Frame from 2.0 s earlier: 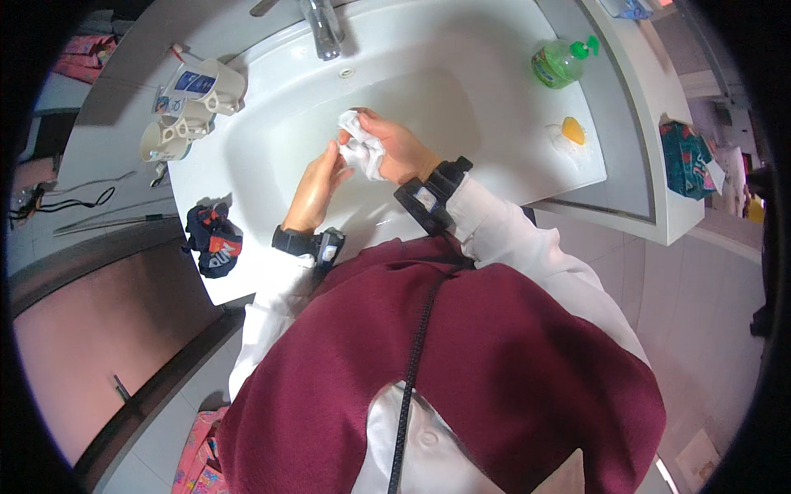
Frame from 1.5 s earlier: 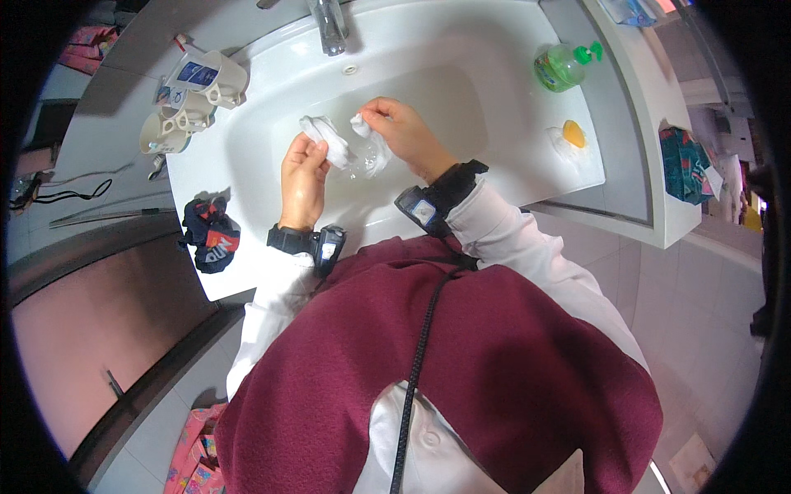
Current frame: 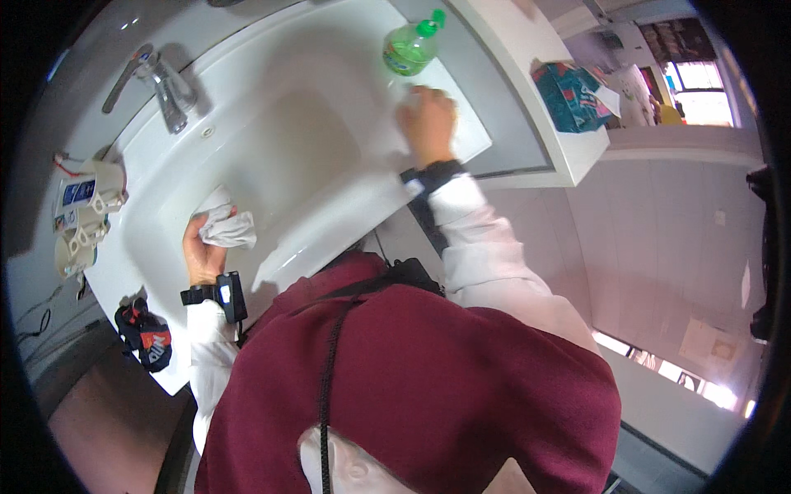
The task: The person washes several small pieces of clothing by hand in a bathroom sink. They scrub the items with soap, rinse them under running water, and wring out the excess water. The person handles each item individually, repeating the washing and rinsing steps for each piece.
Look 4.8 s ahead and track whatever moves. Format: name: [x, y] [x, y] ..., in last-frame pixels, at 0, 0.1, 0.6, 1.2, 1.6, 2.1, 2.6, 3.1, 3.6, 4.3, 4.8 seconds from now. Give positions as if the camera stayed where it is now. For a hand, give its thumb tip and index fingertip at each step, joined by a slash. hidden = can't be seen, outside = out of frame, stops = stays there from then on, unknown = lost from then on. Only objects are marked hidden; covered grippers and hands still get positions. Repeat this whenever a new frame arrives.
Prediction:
white sock: [227, 225] [222, 229] [221, 244] [232, 248] [238, 236] [243, 228] [249, 218] [242, 216] [248, 230] [220, 227] [241, 221]
small yellow soap bar: hidden [434, 107] hidden hidden hidden [200, 196] [222, 199] [246, 202] hidden hidden hidden
left hand: [203, 217]/[212, 201] [202, 221]/[213, 204] [196, 237]/[210, 225] [210, 238]/[220, 228] [222, 225]/[235, 215] [207, 200]/[223, 182] [219, 197]/[240, 180] [210, 194]/[231, 186] [201, 195]/[227, 220] [190, 199]/[215, 210] [195, 195]/[220, 216]
right hand: [406, 109]/[412, 93] [433, 111]/[437, 95] [446, 98]/[447, 92] [327, 140]/[326, 139] [308, 162]/[308, 154] [201, 209]/[211, 191] [219, 185]/[235, 175] [227, 158]/[236, 175] [225, 177]/[231, 205] [209, 205]/[218, 195] [233, 162]/[237, 180]

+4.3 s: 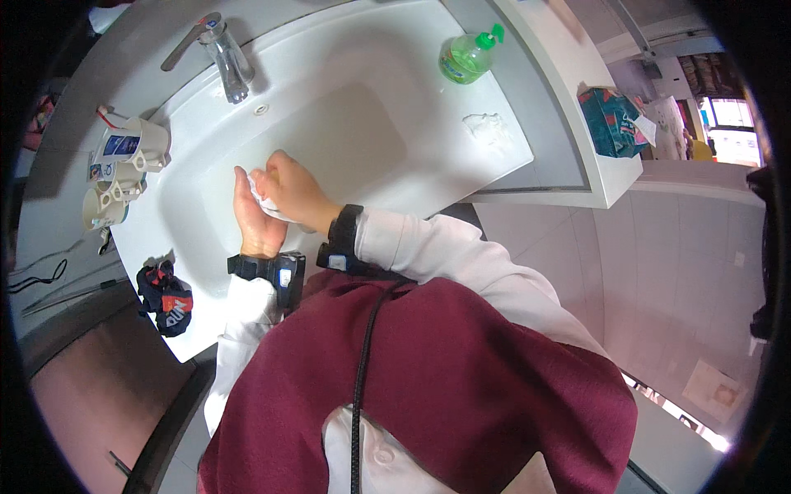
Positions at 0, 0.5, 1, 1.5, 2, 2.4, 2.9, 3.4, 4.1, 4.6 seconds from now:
white sock: [266, 201] [289, 199] [262, 175] [292, 204] [269, 194] [266, 183] [303, 202] [323, 212] [310, 194] [295, 187]
small yellow soap bar: hidden hidden [259, 185] [267, 181] [275, 177] hidden hidden hidden hidden hidden
left hand: [239, 170]/[264, 184] [245, 166]/[269, 190] [248, 170]/[268, 173] [244, 167]/[261, 198] [251, 169]/[282, 154] [247, 174]/[280, 158] [277, 172]/[300, 162] [290, 174]/[310, 161] [281, 175]/[301, 158] [268, 166]/[292, 152]
right hand: [258, 178]/[267, 171] [289, 140]/[289, 158] [260, 179]/[274, 173] [284, 164]/[281, 182] [263, 178]/[275, 159] [259, 187]/[264, 168] [285, 157]/[295, 154] [304, 166]/[308, 161] [365, 115]/[367, 119] [466, 114]/[489, 101]

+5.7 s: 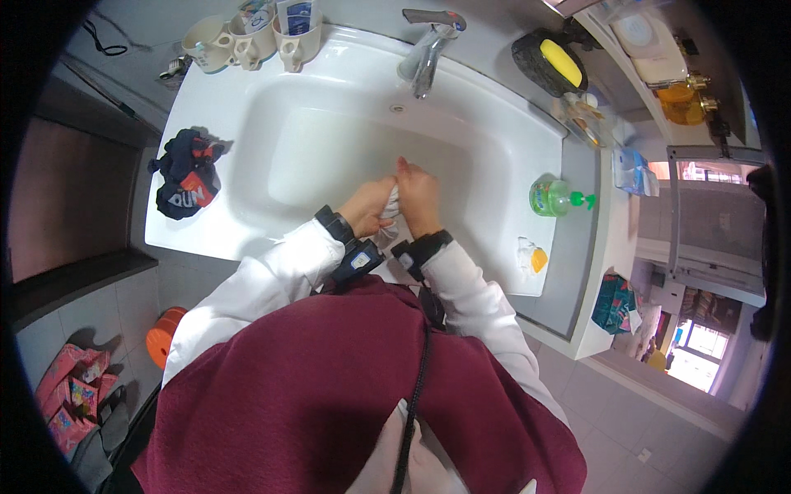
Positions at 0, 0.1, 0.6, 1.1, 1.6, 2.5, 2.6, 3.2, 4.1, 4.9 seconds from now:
white sock: [391, 210] [383, 221] [378, 215] [374, 213] [383, 202] [398, 189] [397, 189] [395, 190] hidden [365, 202]
left hand: [392, 177]/[397, 188] [392, 174]/[398, 185] [385, 177]/[392, 181] [378, 178]/[388, 185] [395, 164]/[399, 186] [396, 173]/[397, 169] [393, 173]/[395, 168] [397, 166]/[397, 163] [361, 164]/[372, 168] [378, 163]/[380, 180]
right hand: [387, 172]/[387, 178] [382, 176]/[381, 182] [374, 175]/[376, 180] [376, 178]/[377, 179] [414, 151]/[405, 162] [405, 175]/[394, 167] [404, 175]/[394, 167] [413, 162]/[406, 165] [365, 172]/[373, 182] [382, 152]/[384, 165]

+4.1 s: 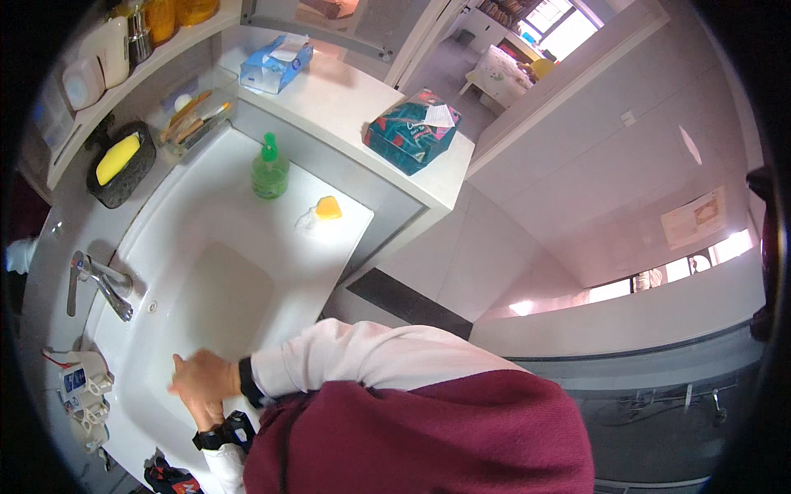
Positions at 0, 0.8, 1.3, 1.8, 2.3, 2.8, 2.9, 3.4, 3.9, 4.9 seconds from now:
white sock: hidden [205, 385] [208, 370] [207, 355] [223, 377] [224, 373] [224, 372] [219, 375] [213, 379] [217, 370]
left hand: [180, 370]/[189, 356] [176, 365]/[193, 363] [188, 355]/[196, 357] [199, 355]/[205, 360] [190, 356]/[201, 352] [198, 353]/[205, 352] [195, 352]/[208, 352] [187, 353]/[198, 349] [178, 362]/[193, 358] [195, 352]/[204, 350]
right hand: [178, 383]/[190, 374] [167, 362]/[180, 357] [175, 344]/[191, 345] [181, 337]/[198, 346] [181, 378]/[192, 371] [195, 396]/[195, 389] [190, 376]/[192, 370] [189, 396]/[192, 388] [178, 370]/[186, 361] [187, 366]/[199, 363]

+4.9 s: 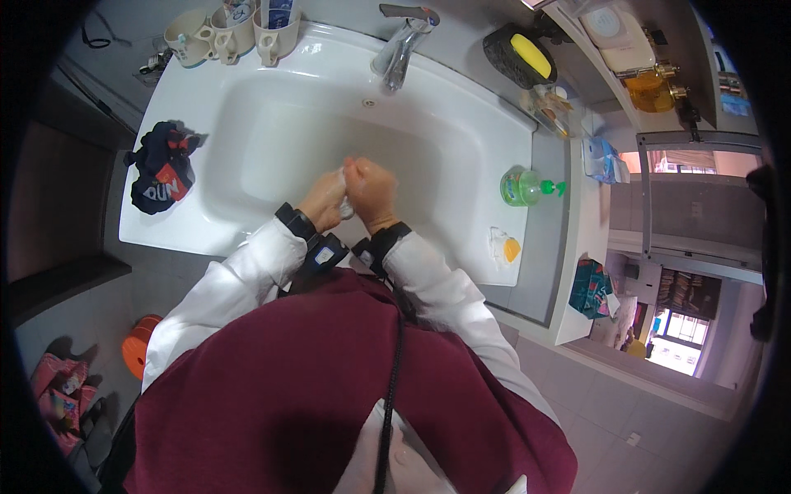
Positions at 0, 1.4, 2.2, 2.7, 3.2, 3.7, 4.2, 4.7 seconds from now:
white sock: [345, 198] [335, 198] [354, 192] [367, 189] [356, 196] [365, 186] [343, 179] [324, 173]
left hand: [349, 166]/[356, 176] [346, 170]/[350, 178] [348, 169]/[354, 177] [368, 163]/[374, 179] [357, 155]/[368, 173] [376, 160]/[374, 179] [351, 153]/[362, 172] [329, 159]/[327, 159]
right hand: [345, 164]/[349, 177] [325, 181]/[336, 181] [339, 168]/[352, 178] [368, 152]/[373, 165] [355, 161]/[355, 172] [368, 155]/[370, 162] [332, 180]/[341, 185] [372, 159]/[377, 163]

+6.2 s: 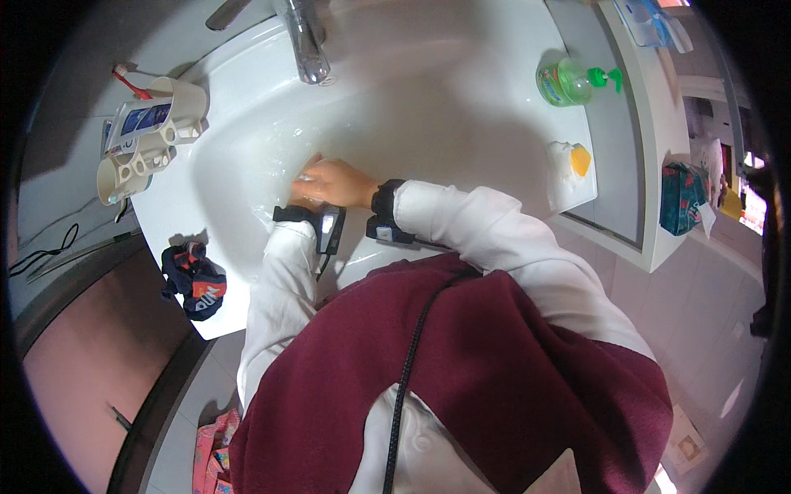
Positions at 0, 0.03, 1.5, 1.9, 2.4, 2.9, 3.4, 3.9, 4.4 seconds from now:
white sock: hidden hidden [336, 170] [349, 174] [342, 166] [385, 147] [374, 141] [348, 157] [325, 173]
left hand: [332, 192]/[328, 172] [332, 188]/[328, 170] [328, 135]/[349, 138] [339, 137]/[356, 137] [337, 154]/[338, 158] [386, 155]/[388, 152] [373, 165]/[377, 149] [342, 181]/[329, 165] [329, 158]/[327, 153]
right hand: [299, 188]/[312, 186] [298, 189]/[312, 188] [327, 132]/[326, 156] [332, 131]/[350, 127] [410, 138]/[415, 133] [359, 166]/[357, 153] [356, 148]/[351, 134] [406, 148]/[408, 136] [340, 155]/[335, 172]

